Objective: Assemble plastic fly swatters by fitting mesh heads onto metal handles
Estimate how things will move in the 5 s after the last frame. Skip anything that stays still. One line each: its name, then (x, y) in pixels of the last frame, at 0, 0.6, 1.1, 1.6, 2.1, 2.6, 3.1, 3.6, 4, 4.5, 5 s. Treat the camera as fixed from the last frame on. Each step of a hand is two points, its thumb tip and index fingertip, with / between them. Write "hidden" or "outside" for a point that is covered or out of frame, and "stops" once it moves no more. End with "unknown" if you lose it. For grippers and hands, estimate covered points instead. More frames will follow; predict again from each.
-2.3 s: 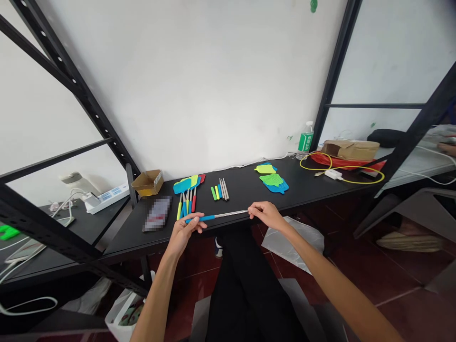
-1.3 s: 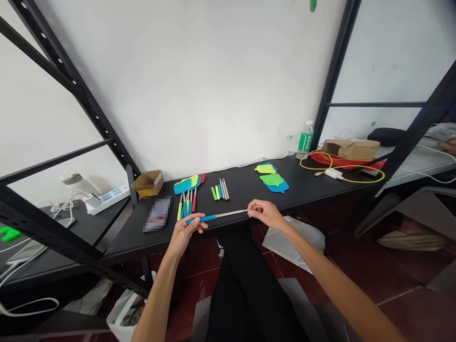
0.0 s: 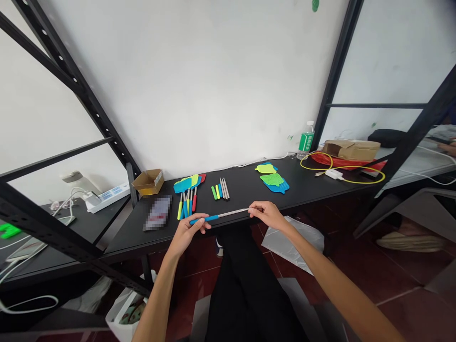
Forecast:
blue mesh swatter head: (279, 188) (279, 188) (279, 188) (279, 188) (276, 188) (274, 195) (273, 207) (270, 185) (257, 190) (257, 196) (258, 197)
left hand: (204, 219)/(209, 217) (208, 222)/(211, 218) (212, 225)/(214, 219) (212, 224)/(215, 222) stops
right hand: (249, 209)/(250, 216) (250, 208)/(252, 219) (248, 210)/(250, 220) (246, 211)/(250, 222) (263, 195)/(263, 190) (278, 215)/(277, 199) (290, 213)/(278, 208) (276, 181)/(276, 180) (261, 196)/(265, 200) (261, 203)/(266, 207) (266, 194)/(266, 197)

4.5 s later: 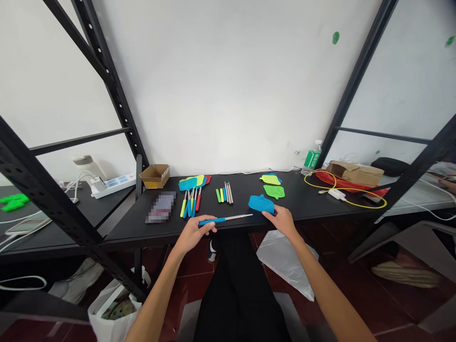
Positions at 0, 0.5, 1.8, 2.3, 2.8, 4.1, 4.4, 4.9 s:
right hand: (264, 211)/(269, 216) (271, 203)/(270, 207) (274, 200)/(271, 204) (273, 200)/(272, 207) (273, 200)/(267, 202) (277, 206)/(273, 193) (278, 207)/(275, 197) (279, 205)/(275, 200)

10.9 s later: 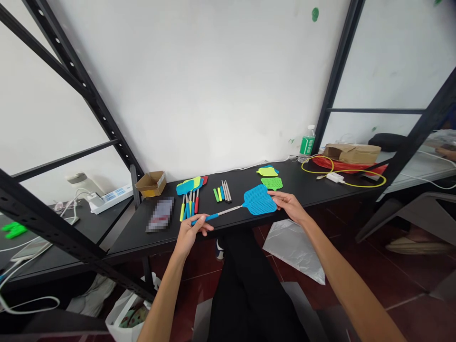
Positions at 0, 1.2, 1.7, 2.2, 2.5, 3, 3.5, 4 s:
right hand: (274, 199)/(267, 193) (273, 201)/(265, 195) (273, 205)/(264, 199) (270, 204)/(270, 210) (269, 204)/(276, 213) (270, 204)/(268, 207) (269, 203)/(263, 195) (273, 199)/(266, 187)

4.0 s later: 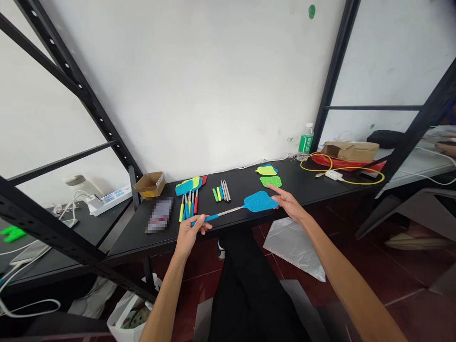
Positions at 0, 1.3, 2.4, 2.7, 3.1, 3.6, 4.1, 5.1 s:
metal swatter handle with blue grip: (217, 216) (217, 216) (220, 220) (220, 219) (221, 219) (223, 221) (225, 222) (177, 208)
blue mesh swatter head: (259, 201) (259, 200) (263, 213) (263, 213) (263, 213) (267, 215) (271, 209) (181, 188)
left hand: (205, 216)/(210, 217) (207, 218)/(210, 218) (209, 219)/(211, 219) (209, 219)/(211, 218) (209, 219)/(211, 218) (211, 221)/(213, 219) (213, 223)/(216, 220) (182, 215)/(182, 209)
right hand: (272, 198)/(265, 186) (270, 202)/(267, 199) (271, 196)/(267, 199) (271, 196)/(266, 196) (270, 196)/(265, 196) (270, 197)/(265, 199) (274, 190)/(267, 191) (271, 192)/(264, 193)

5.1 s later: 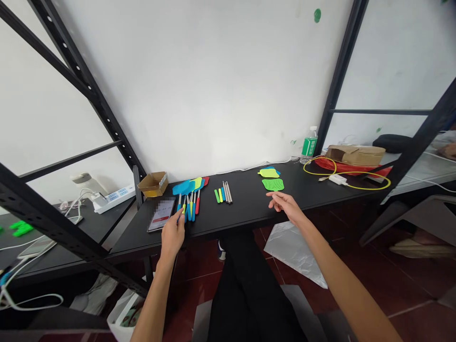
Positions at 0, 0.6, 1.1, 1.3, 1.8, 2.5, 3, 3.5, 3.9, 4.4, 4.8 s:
metal swatter handle with blue grip: (179, 208) (186, 209) (187, 209) (187, 209) (187, 210) (188, 209) stops
blue mesh swatter head: (184, 188) (189, 187) (190, 187) (190, 187) (191, 187) (194, 186) (195, 185) stops
left hand: (183, 216)/(184, 209) (192, 218)/(187, 208) (189, 220)/(189, 209) (189, 220)/(188, 209) (187, 221)/(188, 211) (187, 222)/(188, 210) (185, 216)/(190, 209) (186, 216)/(188, 206) (189, 213)/(190, 205) (230, 203)/(226, 193) (230, 200)/(230, 195)

